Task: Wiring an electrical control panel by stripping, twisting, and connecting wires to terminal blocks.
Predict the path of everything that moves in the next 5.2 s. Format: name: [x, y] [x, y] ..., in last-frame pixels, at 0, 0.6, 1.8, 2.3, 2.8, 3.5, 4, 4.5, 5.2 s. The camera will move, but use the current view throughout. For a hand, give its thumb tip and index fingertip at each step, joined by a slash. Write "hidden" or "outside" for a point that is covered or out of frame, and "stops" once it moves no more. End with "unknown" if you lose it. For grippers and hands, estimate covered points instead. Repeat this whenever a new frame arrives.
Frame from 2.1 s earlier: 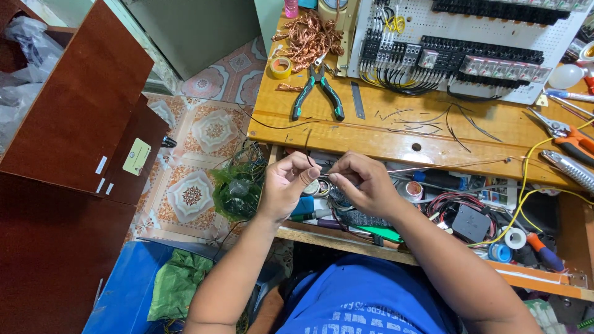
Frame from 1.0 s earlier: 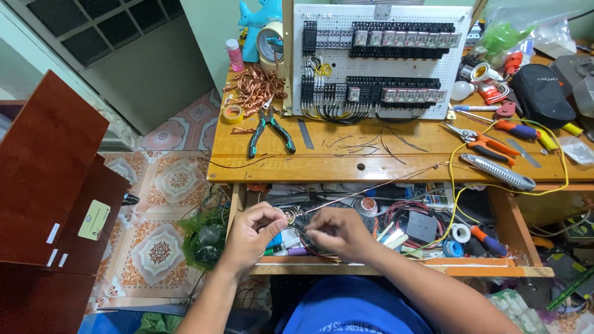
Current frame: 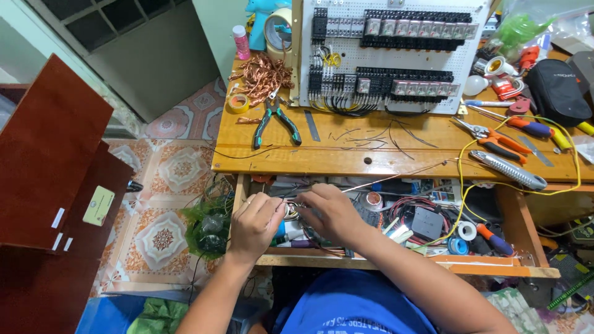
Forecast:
thin black insulated wire: [276, 206] [238, 202] [322, 140] [337, 152] [340, 153] [350, 153] [351, 154] [359, 158] [362, 169]
long bare copper wire strand: [371, 183] [370, 190] [386, 162] [379, 168] [367, 179] stops
left hand: [282, 201]/[282, 205] [249, 186]/[245, 189] [335, 136]/[335, 138] [347, 156]/[349, 149] [346, 155]/[345, 149] [350, 154]/[349, 155] [351, 155]/[349, 155] [358, 161]/[356, 162] [359, 169]/[353, 167]
right hand: [297, 209]/[298, 202] [298, 218]/[299, 218] [347, 234]/[356, 230] [399, 217]/[397, 211] [360, 156]/[359, 154] [391, 137]/[391, 139] [394, 146]/[396, 134] [405, 135]/[404, 130] [379, 153]/[380, 150]

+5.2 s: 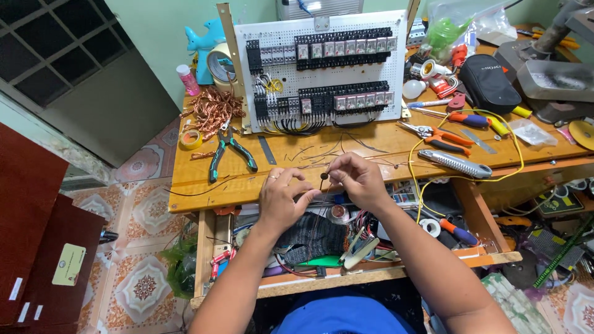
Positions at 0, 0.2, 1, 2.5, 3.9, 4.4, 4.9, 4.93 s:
thin black insulated wire: [318, 189] [316, 192] [316, 191] [288, 177] [274, 169] [277, 175] [283, 176] [284, 174]
orange-handled snips: [435, 135] [435, 135] [435, 135] [439, 134] [301, 174] [300, 178] [306, 179] [307, 178]
left hand: [316, 190]/[311, 189] [324, 196]/[320, 184] [317, 193]/[319, 193] [291, 174]/[300, 167] [279, 170]/[278, 169] [283, 172]/[280, 173] [302, 184]/[294, 184] [304, 188]/[292, 183]
right hand: [332, 172]/[332, 168] [327, 174]/[327, 173] [327, 177]/[325, 176] [438, 145]/[438, 125] [305, 188]/[289, 160] [301, 191]/[292, 168] [312, 189]/[298, 164] [311, 190]/[297, 165]

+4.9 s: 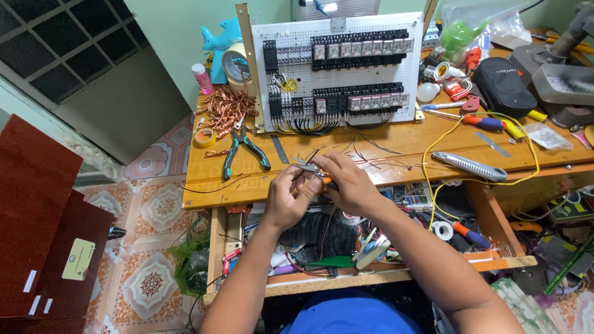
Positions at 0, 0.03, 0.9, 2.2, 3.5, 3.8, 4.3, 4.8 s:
thin black insulated wire: [301, 173] [301, 171] [294, 178] [295, 170] [323, 159] [326, 150] [302, 146] [323, 168]
orange-handled snips: [323, 176] [324, 176] [311, 178] [324, 173] [344, 153] [366, 137] [364, 147] [368, 149]
left hand: [319, 181]/[311, 181] [322, 185]/[309, 181] [312, 177]/[287, 192] [306, 164]/[304, 168] [336, 154]/[325, 169] [346, 145]/[332, 148] [310, 143]/[316, 144] [326, 170]/[330, 172]
right hand: [328, 187]/[315, 162] [327, 187]/[314, 163] [304, 199]/[297, 168] [319, 185]/[311, 162] [332, 179]/[332, 150] [357, 160]/[355, 126] [362, 164]/[363, 135] [330, 171]/[334, 167]

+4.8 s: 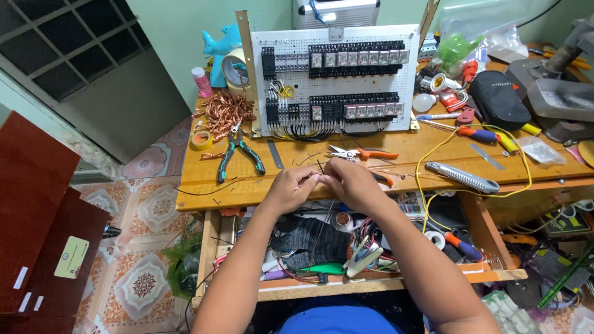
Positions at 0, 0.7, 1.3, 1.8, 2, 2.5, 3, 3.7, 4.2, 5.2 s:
thin black insulated wire: [316, 175] [313, 179] [307, 176] [301, 170] [305, 165] [305, 168] [305, 168] [216, 150] [227, 144] [277, 156]
green and black pliers: [238, 151] [238, 151] [238, 151] [238, 151] [238, 151] [238, 151] [238, 151] [243, 145] [277, 123] [314, 161]
left hand: [318, 177]/[322, 180] [314, 179]/[316, 185] [312, 174]/[312, 175] [305, 165]/[308, 166] [308, 162]/[312, 157] [308, 171]/[312, 171] [312, 172]/[313, 167] [222, 147]/[228, 142] [224, 145]/[235, 146] [278, 156]/[284, 154]
right hand: [322, 179]/[326, 175] [317, 180]/[320, 186] [309, 178]/[314, 190] [300, 194]/[303, 201] [310, 170]/[319, 173] [313, 174]/[319, 172] [311, 169]/[318, 178] [246, 157]/[252, 146] [276, 137]/[283, 121] [313, 168]/[307, 136]

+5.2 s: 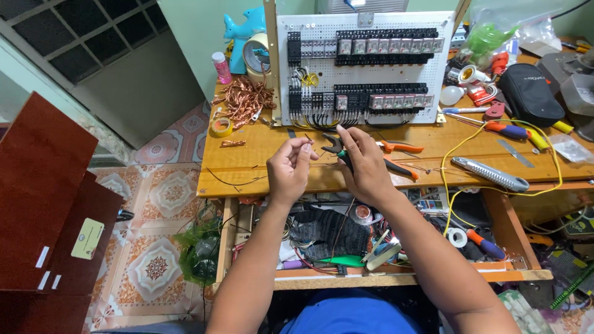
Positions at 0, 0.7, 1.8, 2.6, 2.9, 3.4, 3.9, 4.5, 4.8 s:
thin black insulated wire: [304, 146] [312, 153] [317, 154] [314, 152] [273, 157] [291, 171] [298, 180] [308, 180] [299, 187]
green and black pliers: [343, 152] [340, 156] [338, 156] [334, 148] [329, 138] [348, 141] [358, 145] [367, 141] [370, 140]
left hand: [306, 146]/[312, 143] [319, 149]/[324, 149] [328, 153]/[318, 154] [326, 145]/[327, 157] [245, 157]/[268, 104] [272, 199]/[283, 200] [278, 237]/[302, 237] [305, 183]/[301, 176] [283, 239]/[285, 221]
right hand: [341, 158]/[338, 126] [338, 160]/[336, 130] [335, 162]/[337, 138] [323, 157]/[333, 153] [318, 149]/[327, 146] [336, 149]/[346, 145] [346, 147]/[354, 147] [353, 143]/[360, 143] [356, 142]/[364, 141]

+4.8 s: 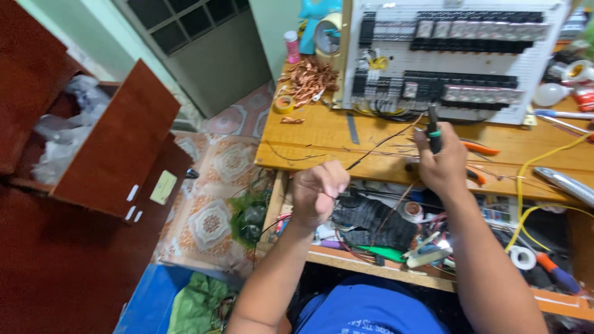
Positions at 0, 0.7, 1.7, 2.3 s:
thin black insulated wire: [349, 168] [348, 171] [343, 174] [368, 188]
green and black pliers: [433, 133] [405, 143] [420, 138] [428, 131]
left hand: [325, 210]/[330, 196] [313, 203]/[331, 204] [338, 166]/[339, 148] [366, 201]/[352, 223]
right hand: [418, 133]/[426, 133] [393, 154]/[413, 140] [409, 145]/[425, 132] [419, 137]/[426, 131]

